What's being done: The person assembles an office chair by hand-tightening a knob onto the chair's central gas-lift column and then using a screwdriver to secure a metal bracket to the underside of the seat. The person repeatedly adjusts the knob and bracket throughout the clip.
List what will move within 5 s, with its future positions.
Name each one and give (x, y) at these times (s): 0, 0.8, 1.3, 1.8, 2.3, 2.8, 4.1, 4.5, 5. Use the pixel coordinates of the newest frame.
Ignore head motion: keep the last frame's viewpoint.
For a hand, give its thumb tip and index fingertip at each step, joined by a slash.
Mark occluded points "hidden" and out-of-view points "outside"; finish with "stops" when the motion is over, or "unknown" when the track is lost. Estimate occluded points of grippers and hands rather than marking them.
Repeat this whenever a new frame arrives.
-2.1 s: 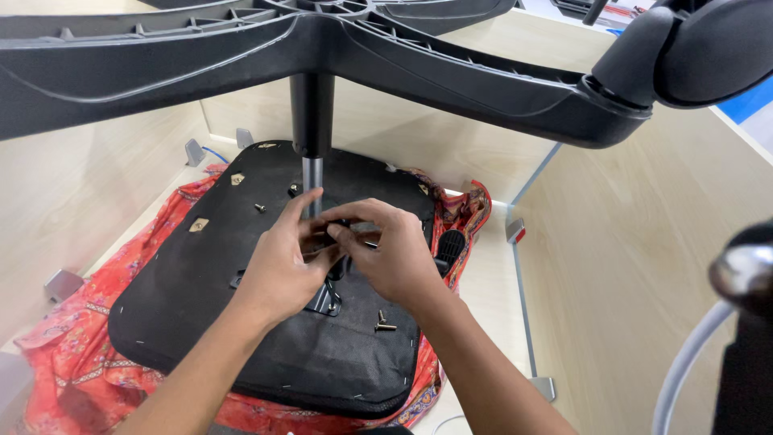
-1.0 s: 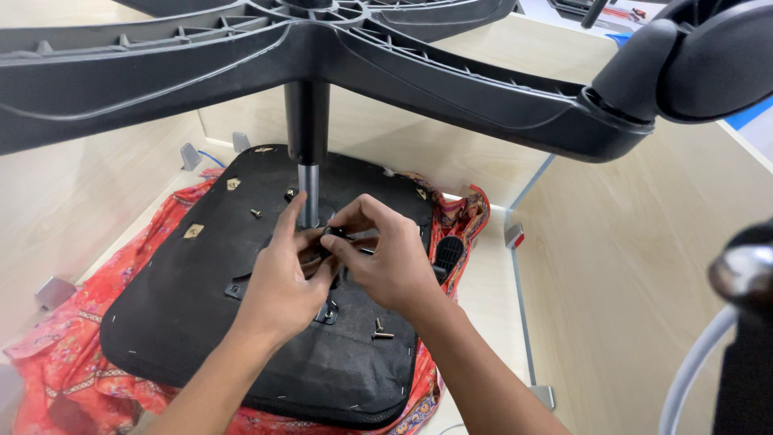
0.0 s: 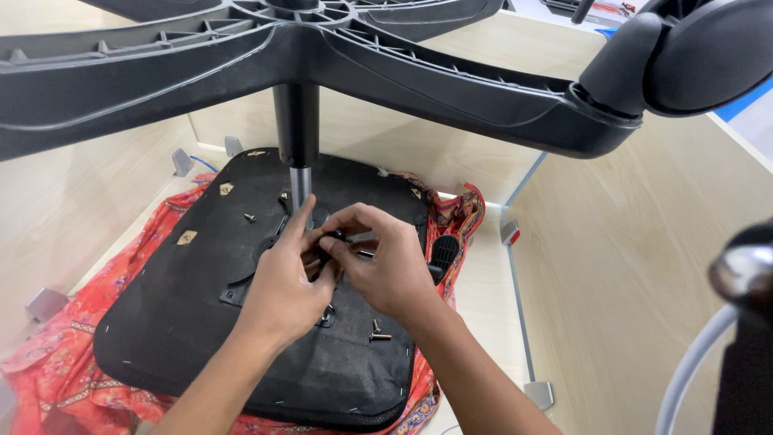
left hand: (340, 261)/(314, 194) (333, 261)/(322, 243) (339, 266)/(321, 242) (341, 268)/(327, 228) (326, 259)/(300, 213) (329, 255)/(305, 217) (320, 265)/(304, 243) (323, 266)/(328, 234) (322, 255)/(300, 203)
right hand: (320, 242)/(328, 229) (311, 251)/(314, 231) (320, 248)/(322, 232) (311, 255)/(337, 243) (319, 239)/(309, 213) (315, 230)/(312, 213) (299, 254)/(323, 234) (316, 239)/(326, 227) (312, 244)/(314, 228)

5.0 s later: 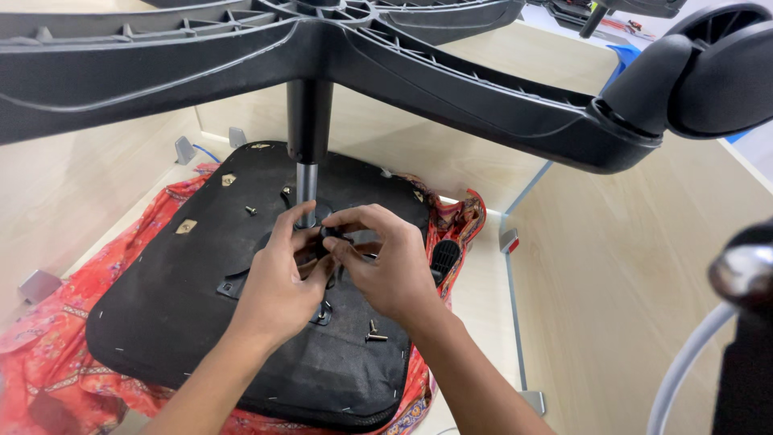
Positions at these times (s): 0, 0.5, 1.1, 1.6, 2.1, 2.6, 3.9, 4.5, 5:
left hand: (335, 254)/(315, 201) (325, 254)/(294, 191) (346, 277)/(340, 260) (330, 256)/(312, 214) (327, 263)/(312, 242) (343, 265)/(328, 232) (340, 270)/(328, 237) (334, 262)/(317, 227) (336, 260)/(314, 216)
right hand: (327, 243)/(329, 227) (313, 245)/(321, 227) (320, 242)/(325, 234) (317, 243)/(314, 227) (302, 249)/(332, 235) (321, 252)/(343, 243) (321, 255)/(332, 239) (305, 255)/(314, 237) (318, 248)/(334, 230)

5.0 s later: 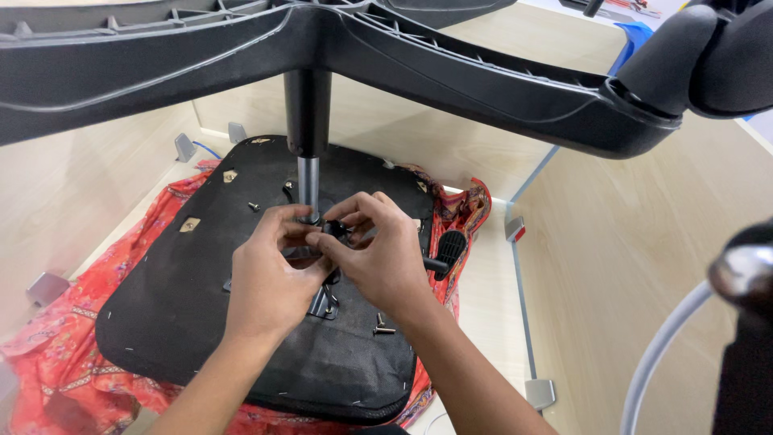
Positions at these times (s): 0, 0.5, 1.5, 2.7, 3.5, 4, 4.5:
black-handled screwdriver: (331, 236) (331, 239) (321, 244) (327, 252) (331, 249) (325, 246) (322, 244)
left hand: (335, 253)/(311, 209) (336, 260)/(326, 240) (323, 257)/(316, 237) (343, 273)/(340, 230) (336, 251)/(323, 238) (326, 258)/(320, 237) (332, 259)/(330, 230)
right hand: (317, 241)/(332, 222) (315, 236)/(334, 230) (299, 244)/(316, 228) (324, 246)/(327, 226) (314, 248)/(326, 235) (318, 246)/(319, 224) (325, 233)/(323, 218)

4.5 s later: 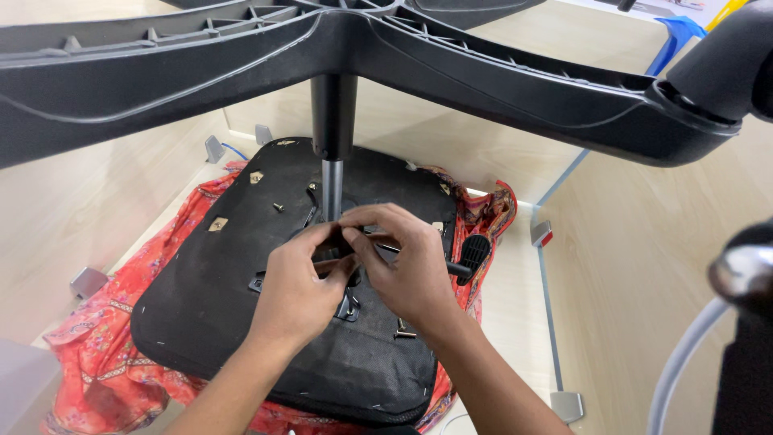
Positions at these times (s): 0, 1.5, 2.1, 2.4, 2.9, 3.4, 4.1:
black-handled screwdriver: (342, 244) (351, 244) (349, 249) (357, 251) (353, 244) (359, 246) (349, 250)
left hand: (351, 259)/(350, 230) (357, 262)/(348, 233) (357, 263)/(350, 225) (363, 273)/(342, 246) (360, 260)/(343, 232) (359, 260)/(345, 241) (359, 259)/(355, 222)
right hand: (344, 233)/(343, 218) (354, 246)/(345, 216) (350, 248)/(348, 210) (341, 254)/(363, 232) (341, 251)/(369, 233) (340, 250)/(366, 236) (345, 239)/(345, 223)

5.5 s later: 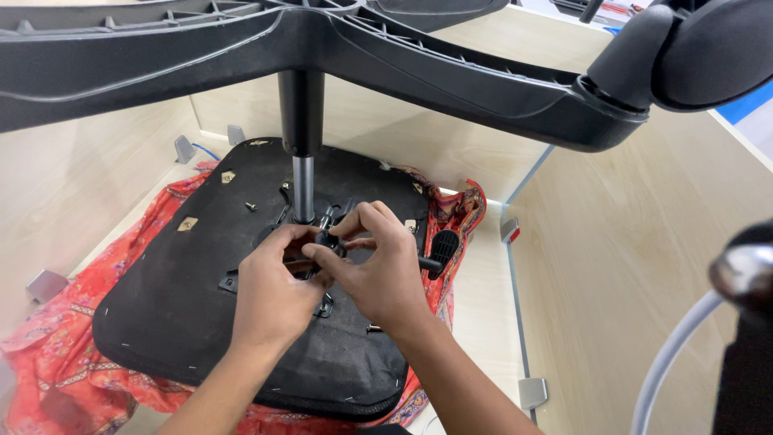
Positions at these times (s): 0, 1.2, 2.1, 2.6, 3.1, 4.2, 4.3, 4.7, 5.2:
left hand: (333, 267)/(321, 237) (337, 266)/(321, 234) (334, 267)/(326, 232) (332, 258)/(317, 229) (332, 259)/(323, 234) (326, 266)/(319, 237) (327, 265)/(314, 230) (323, 265)/(305, 216) (331, 266)/(308, 236)
right hand: (313, 251)/(337, 238) (312, 243)/(324, 228) (315, 236)/(322, 228) (315, 235)/(326, 225) (309, 243)/(332, 233) (312, 243)/(317, 232) (311, 246)/(325, 236) (309, 253)/(314, 230) (316, 255)/(326, 236)

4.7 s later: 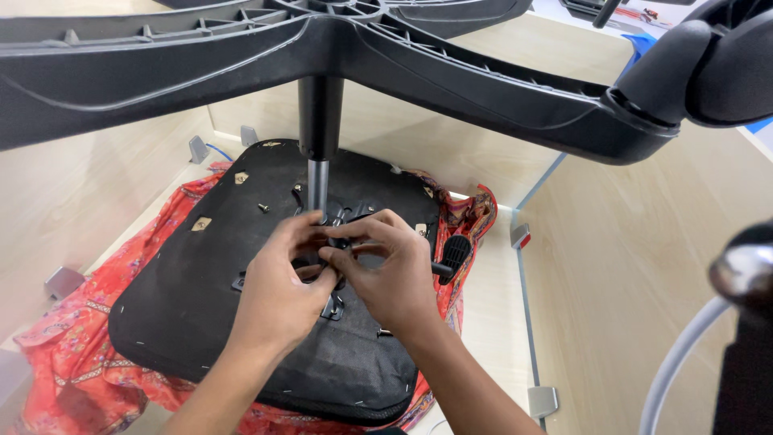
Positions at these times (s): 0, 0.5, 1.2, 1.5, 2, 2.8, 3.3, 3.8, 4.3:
black-handled screwdriver: (333, 253) (336, 247) (333, 243) (337, 241) (338, 236) (341, 236) (326, 238) (328, 242) (333, 241)
left hand: (337, 263)/(319, 214) (345, 264)/(322, 234) (340, 257)/(341, 233) (341, 258)/(333, 230) (341, 254)/(339, 223) (340, 248)/(336, 231) (335, 248)/(313, 184) (338, 251)/(311, 192) (341, 258)/(323, 213)
right hand: (323, 252)/(329, 228) (331, 253)/(341, 235) (329, 242)/(326, 226) (316, 241)/(338, 225) (331, 234)/(335, 216) (333, 225)/(353, 220) (323, 234)/(324, 218) (324, 240)/(325, 222) (330, 238)/(335, 225)

